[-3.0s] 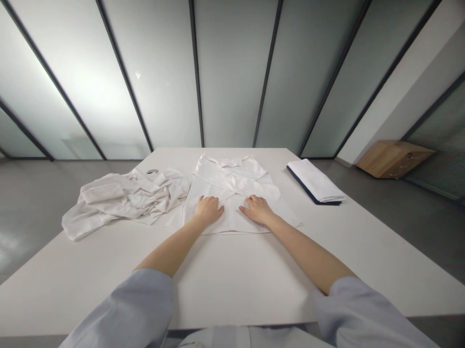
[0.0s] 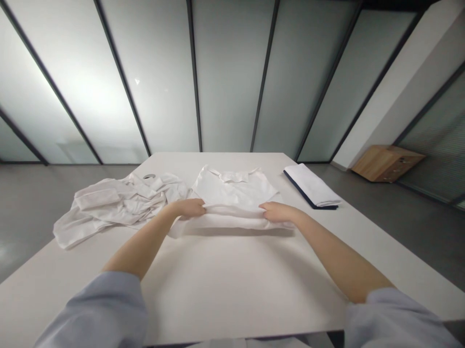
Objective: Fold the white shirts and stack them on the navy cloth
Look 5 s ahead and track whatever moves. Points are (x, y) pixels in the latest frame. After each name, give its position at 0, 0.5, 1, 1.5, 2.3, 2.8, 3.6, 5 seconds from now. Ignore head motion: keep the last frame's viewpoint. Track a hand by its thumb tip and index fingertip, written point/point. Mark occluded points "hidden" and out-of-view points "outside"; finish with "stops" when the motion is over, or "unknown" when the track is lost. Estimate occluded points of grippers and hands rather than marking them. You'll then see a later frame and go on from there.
white shirt: (232, 201) (237, 198) (232, 211) (233, 219) (232, 206) (232, 207) (234, 195) (236, 187)
right hand: (267, 215)/(258, 214) (264, 182)/(262, 182) (257, 201)/(256, 200) (268, 189)/(264, 188) (265, 183)/(263, 185) (262, 184)/(262, 179) (241, 207)/(244, 199) (249, 200)/(250, 197)

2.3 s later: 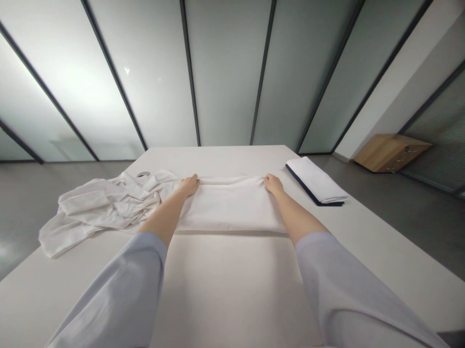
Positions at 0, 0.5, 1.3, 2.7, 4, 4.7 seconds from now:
white shirt: (231, 204) (231, 205) (233, 193) (234, 185) (234, 184) (234, 190)
left hand: (197, 181)/(196, 180) (199, 181)/(196, 177) (217, 198)/(214, 194) (195, 187)/(196, 192) (190, 181)/(192, 188) (203, 194)/(204, 186)
right hand: (266, 178)/(264, 181) (263, 180)/(263, 175) (240, 205)/(243, 196) (249, 198)/(250, 194) (254, 193)/(255, 198) (247, 200)/(247, 195)

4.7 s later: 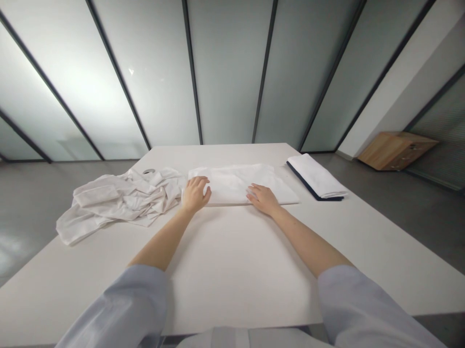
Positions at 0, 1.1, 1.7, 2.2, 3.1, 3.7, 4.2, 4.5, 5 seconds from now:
white shirt: (235, 186) (235, 186) (235, 200) (235, 200) (235, 195) (243, 188) (243, 188) (239, 189) (238, 203)
left hand: (207, 188)/(207, 181) (216, 203)/(217, 196) (233, 210)/(231, 200) (231, 211)/(222, 205) (232, 211)/(224, 205) (235, 210)/(230, 198) (232, 209)/(227, 199) (224, 201)/(219, 202) (227, 198)/(221, 192)
right hand: (248, 195)/(248, 190) (242, 205)/(237, 199) (248, 197)/(247, 189) (249, 197)/(252, 187) (242, 201)/(245, 193) (243, 199)/(243, 192) (283, 189)/(293, 185) (256, 194)/(257, 188) (242, 195)/(243, 190)

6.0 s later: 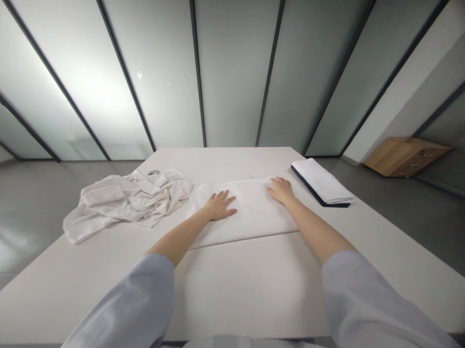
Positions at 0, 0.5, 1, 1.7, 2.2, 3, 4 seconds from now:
white shirt: (246, 208) (244, 209) (239, 209) (241, 209) (238, 210) (236, 210) (237, 168)
left hand: (237, 211)/(235, 198) (238, 202)/(230, 201) (218, 200)/(215, 196) (218, 193)/(213, 183) (216, 194)/(216, 186) (214, 194)/(215, 187) (209, 158)/(211, 153)
right hand: (269, 188)/(270, 181) (256, 198)/(256, 196) (261, 194)/(259, 193) (262, 192)/(264, 187) (261, 197)/(256, 188) (262, 196)/(255, 187) (268, 160)/(265, 154)

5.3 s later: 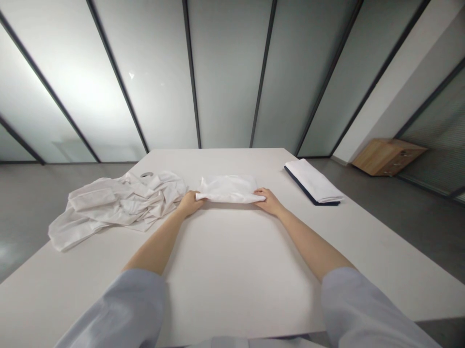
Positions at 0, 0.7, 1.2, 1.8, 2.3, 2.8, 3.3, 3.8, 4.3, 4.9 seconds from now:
white shirt: (230, 190) (230, 193) (230, 190) (229, 197) (228, 198) (229, 201) (231, 201) (230, 201) (232, 197) (242, 204)
left hand: (204, 201)/(205, 199) (206, 202)/(207, 195) (205, 193)/(204, 190) (200, 196)/(199, 189) (207, 198)/(209, 193) (202, 203)/(208, 198) (204, 204)/(204, 203) (202, 198)/(200, 198) (187, 191)/(189, 188) (196, 194)/(198, 194)
right hand: (253, 202)/(251, 195) (251, 205)/(249, 197) (254, 193)/(252, 191) (255, 193)/(256, 191) (246, 198)/(246, 192) (253, 198)/(248, 186) (249, 204)/(242, 193) (248, 204)/(242, 193) (246, 202)/(247, 194) (242, 201)/(248, 196)

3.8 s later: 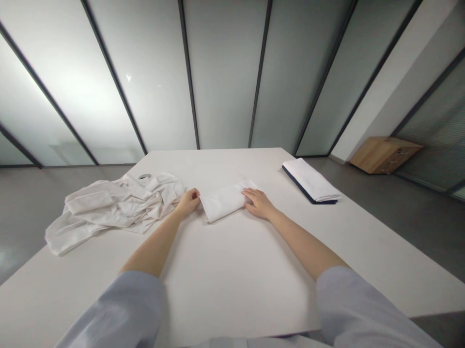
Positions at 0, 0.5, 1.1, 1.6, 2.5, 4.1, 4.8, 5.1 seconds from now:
white shirt: (228, 201) (230, 197) (241, 204) (243, 204) (310, 169) (315, 176) stops
left hand: (200, 199)/(198, 199) (185, 193)/(188, 189) (194, 195)/(196, 195) (196, 197)/(199, 198) (201, 196)/(201, 200) (197, 195)/(198, 193) (139, 194)/(133, 196) (125, 182)/(122, 185)
right hand: (246, 204)/(241, 193) (244, 202)/(245, 194) (241, 201)/(246, 197) (246, 201)/(246, 199) (319, 160)/(322, 163) (248, 200)/(245, 197) stops

